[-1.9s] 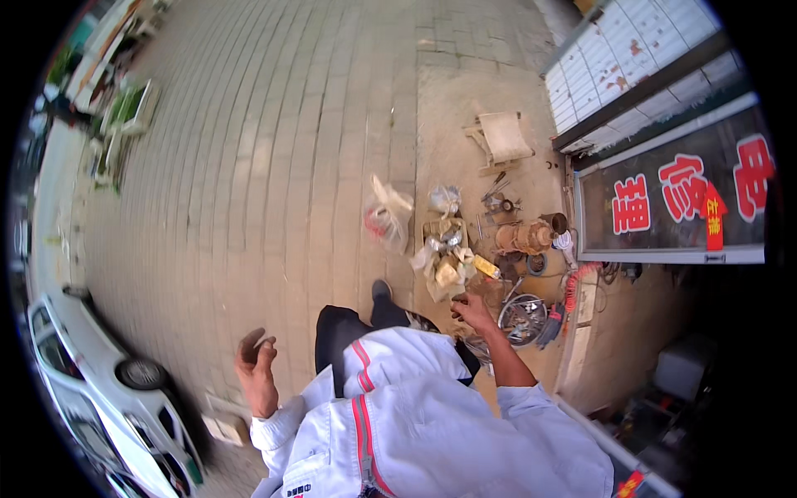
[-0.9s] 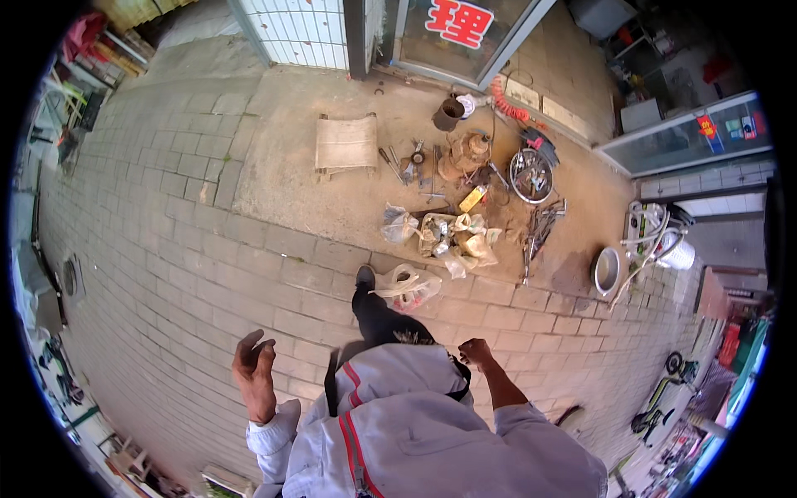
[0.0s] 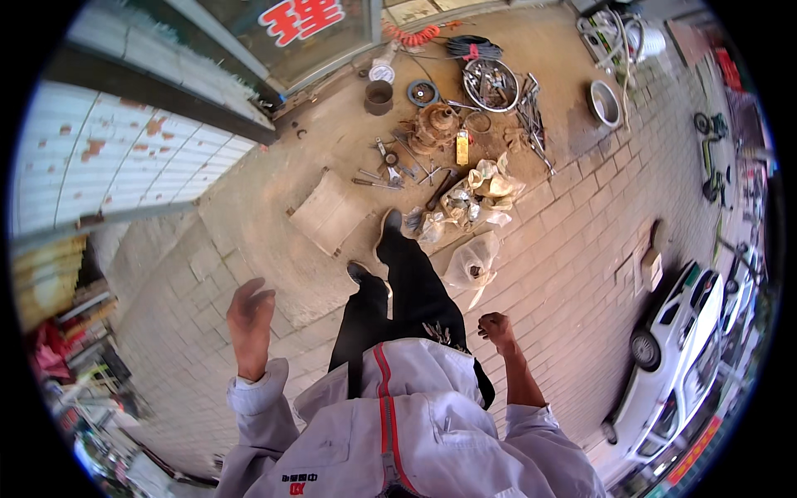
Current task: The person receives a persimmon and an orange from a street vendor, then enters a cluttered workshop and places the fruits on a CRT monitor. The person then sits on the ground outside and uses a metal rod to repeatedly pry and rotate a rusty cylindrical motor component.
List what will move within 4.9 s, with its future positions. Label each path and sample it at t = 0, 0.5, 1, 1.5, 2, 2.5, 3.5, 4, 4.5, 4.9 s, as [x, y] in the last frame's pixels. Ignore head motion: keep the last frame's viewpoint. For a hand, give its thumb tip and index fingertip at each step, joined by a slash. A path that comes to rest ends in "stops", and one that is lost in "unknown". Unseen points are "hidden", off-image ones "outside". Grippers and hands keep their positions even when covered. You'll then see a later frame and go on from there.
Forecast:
rusty cylindrical pump motor: [431, 128] [431, 128] [431, 128] [431, 128] [431, 128] [431, 128] [431, 130] [412, 129] [398, 124] [392, 119]
small wooden folding stool: [329, 213] [329, 213] [329, 213] [331, 207] [353, 216] [349, 212] [340, 204] stops
left hand: [271, 302]/[263, 285] [312, 182]/[308, 163] [352, 133]/[353, 118] [366, 99]/[374, 88] [364, 97]/[370, 84] [394, 97]/[399, 90] [453, 108]/[456, 104] [415, 104]/[417, 97] [380, 93]/[387, 89] [365, 86]/[372, 83]
right hand: [482, 319]/[480, 321] [463, 255]/[459, 258] [391, 196]/[396, 200] [327, 208]/[344, 206] [339, 183]/[349, 183] [356, 170]/[366, 170] [357, 172]/[359, 167] [364, 182]/[368, 176] [368, 188]/[371, 183] [389, 179]/[392, 179]

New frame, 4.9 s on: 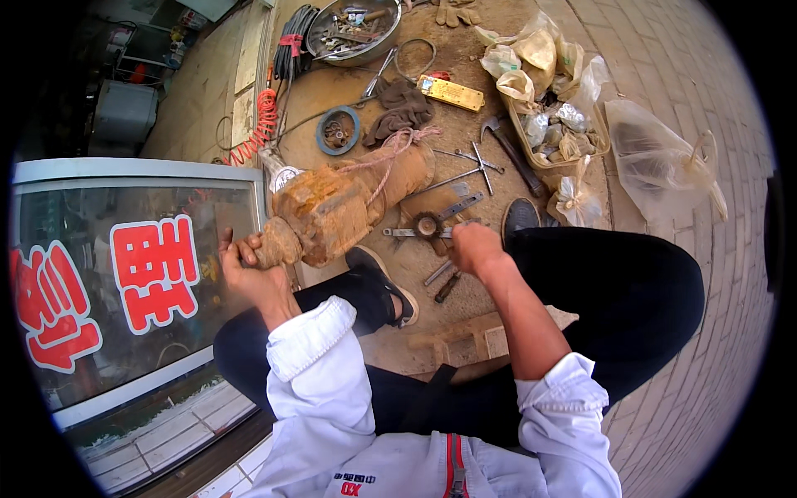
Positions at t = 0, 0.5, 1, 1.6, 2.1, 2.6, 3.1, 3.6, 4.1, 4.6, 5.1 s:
rusty cylindrical pump motor: [342, 202] [339, 216] [337, 217] [339, 209] [352, 167] [338, 173] [325, 181] [328, 198] [335, 175] [362, 119] [329, 157]
T-handle socket wrench: [451, 179] [461, 182] [461, 184] [461, 208] [486, 185] [479, 179] [421, 185] [424, 193] [451, 158] [473, 156] [481, 168]
left hand: [228, 246]/[228, 230] [223, 257]/[225, 248] [222, 252]/[224, 250] [221, 242]/[230, 242] [239, 156]/[250, 150] [211, 148]/[223, 151] [199, 163]/[210, 172] [197, 187]/[208, 199] [204, 154]/[215, 163] [310, 48]/[312, 73] [237, 112]/[253, 119]
right hand: [453, 253]/[458, 245] [481, 177]/[492, 178] [485, 175]/[491, 176] [489, 193]/[493, 207] [513, 158]/[521, 172] [535, 121]/[537, 144] [470, 150]/[472, 167] [463, 150]/[466, 168] [490, 165]/[487, 180] [512, 187]/[502, 200] [528, 187]/[519, 200]

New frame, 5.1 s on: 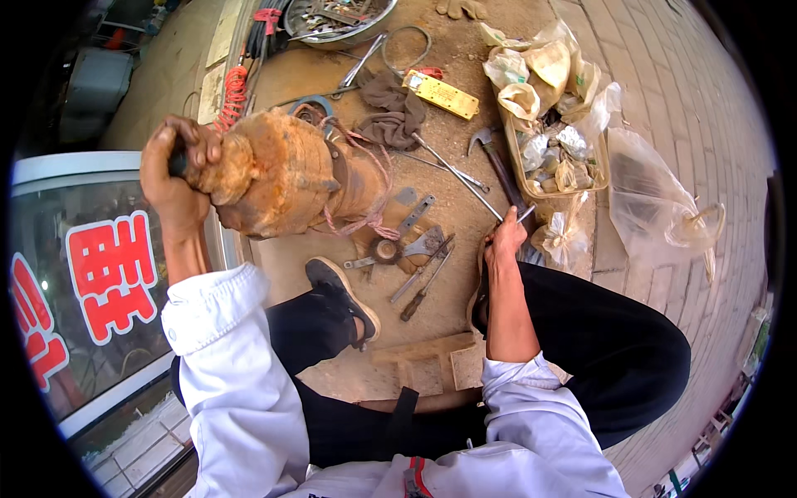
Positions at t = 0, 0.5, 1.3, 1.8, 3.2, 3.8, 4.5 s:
rusty cylindrical pump motor: [289, 174] [285, 160] [306, 166] [266, 148] [258, 199] [255, 180] [241, 166]
T-handle socket wrench: [464, 182] [438, 202] stops
claw hammer: [498, 166] [498, 166] [491, 155] [485, 154] [335, 206] outside [289, 16]
left hand: [172, 125]/[192, 132] [185, 125]/[202, 136] [166, 130]/[184, 144] [181, 130]/[202, 140] [220, 103]/[236, 114] [216, 118]/[191, 88] [211, 125]/[152, 95]
right hand: [513, 209]/[501, 221] [492, 205]/[506, 204] [499, 199]/[509, 181] [495, 177]/[501, 168] [382, 238]/[417, 238] [285, 48]/[327, 57] [318, 76]/[348, 81]

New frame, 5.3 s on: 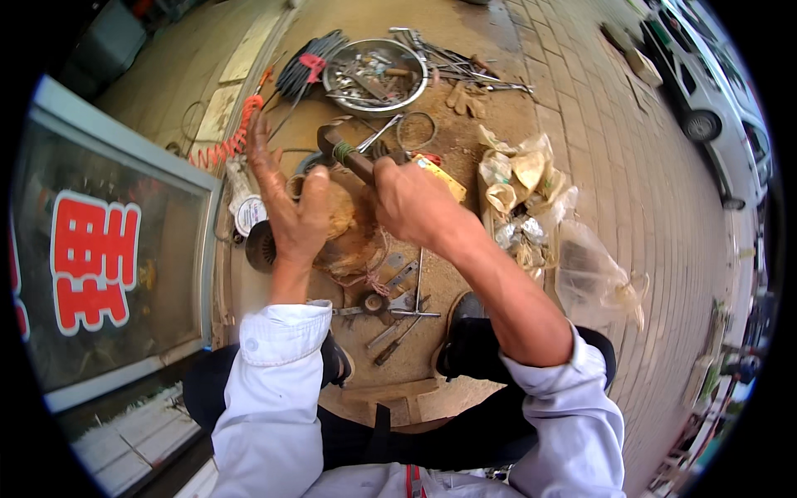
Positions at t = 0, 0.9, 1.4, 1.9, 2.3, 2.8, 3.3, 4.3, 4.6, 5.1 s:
rusty cylindrical pump motor: [344, 224] [329, 203] [293, 212] [284, 224] [282, 227] [290, 224] [288, 222] [293, 227] [292, 228] [298, 226]
T-handle socket wrench: [418, 276] [418, 276] [418, 276] [418, 276] [418, 276] [423, 259] [415, 229] [351, 262] [340, 259] [338, 260]
claw hammer: [355, 159] [451, 277] [460, 272] stops
left hand: [323, 168]/[271, 115] [239, 107]/[237, 127] [195, 124]/[192, 144] [177, 158]/[178, 178] [174, 167]/[172, 183] [179, 165]/[179, 184] [179, 163]/[180, 180] [177, 171]/[180, 191] [176, 176]/[180, 196] [184, 174]/[187, 203]
right hand: [386, 182]/[399, 180] [440, 283]/[447, 285] [430, 277]/[436, 276] [422, 284]/[426, 284] [433, 278]/[436, 280] [421, 289]/[425, 293] [435, 243]/[423, 251] [408, 241]/[407, 257] [398, 237]/[393, 253] [387, 240]/[384, 257]

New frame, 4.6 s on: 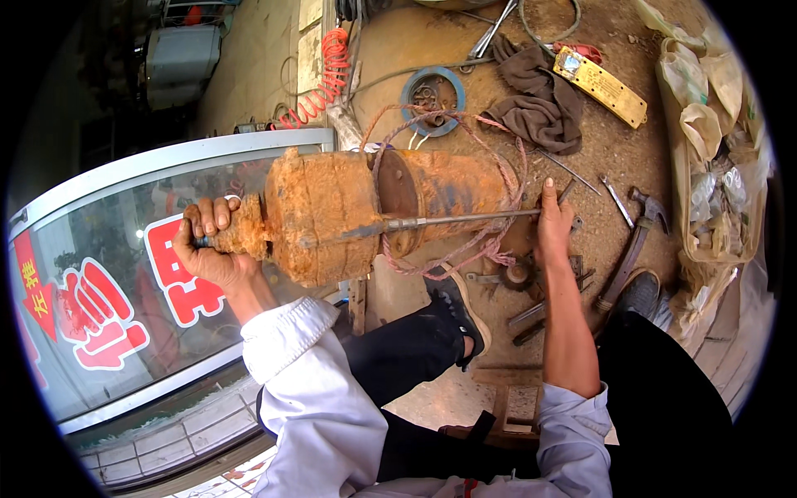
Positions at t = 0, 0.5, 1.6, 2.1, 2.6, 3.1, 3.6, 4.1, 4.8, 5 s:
rusty cylindrical pump motor: [367, 209] [370, 209] [368, 200] [365, 197] [365, 190] [368, 193] [371, 201] [372, 195] [379, 202] [376, 205]
T-handle socket wrench: [471, 218] [472, 215] [476, 195] [474, 188] [477, 187] [481, 199] [481, 215] [486, 202] [492, 209] [523, 169]
left hand: [182, 220]/[198, 234] [182, 219]/[202, 242] [186, 199]/[197, 222] [185, 198]/[196, 223] [184, 194]/[197, 217] [180, 200]/[196, 225] [177, 207]/[196, 232] [183, 197]/[197, 223] [177, 200]/[195, 229] [179, 206]/[196, 233]
right hand: [552, 180]/[546, 204] [538, 183]/[537, 206] [568, 205]/[552, 187] [562, 177]/[549, 182] [568, 156]/[553, 172] [551, 160]/[546, 177] [564, 167]/[555, 192] [565, 164]/[559, 187] [573, 155]/[564, 179] [592, 166]/[579, 187]

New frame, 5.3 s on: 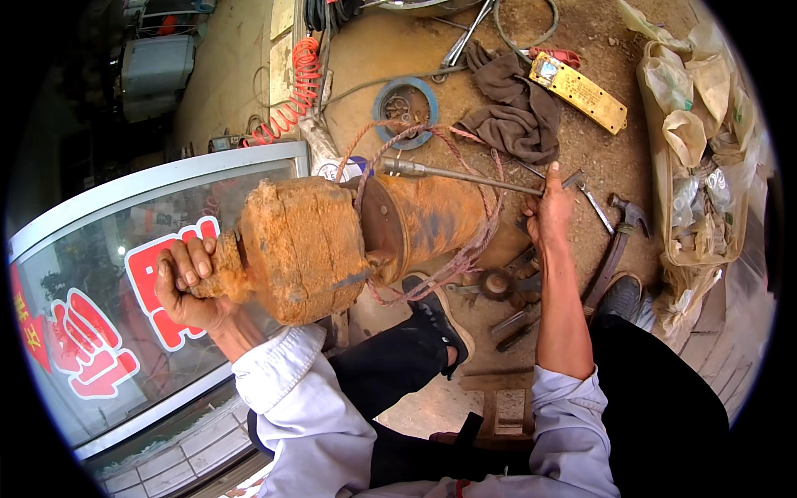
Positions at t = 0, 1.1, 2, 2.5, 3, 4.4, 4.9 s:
T-handle socket wrench: [471, 178] [452, 224] [456, 231] [456, 229] [456, 232] [458, 227] [453, 236]
left hand: [161, 261]/[181, 283] [162, 277]/[181, 297] [162, 264]/[183, 286] stops
right hand: [557, 164]/[549, 189] [526, 191]/[517, 189] [525, 215]/[514, 212] [544, 214]/[532, 201] [534, 217]/[526, 233] [546, 206]/[539, 216] [526, 210]/[539, 227]

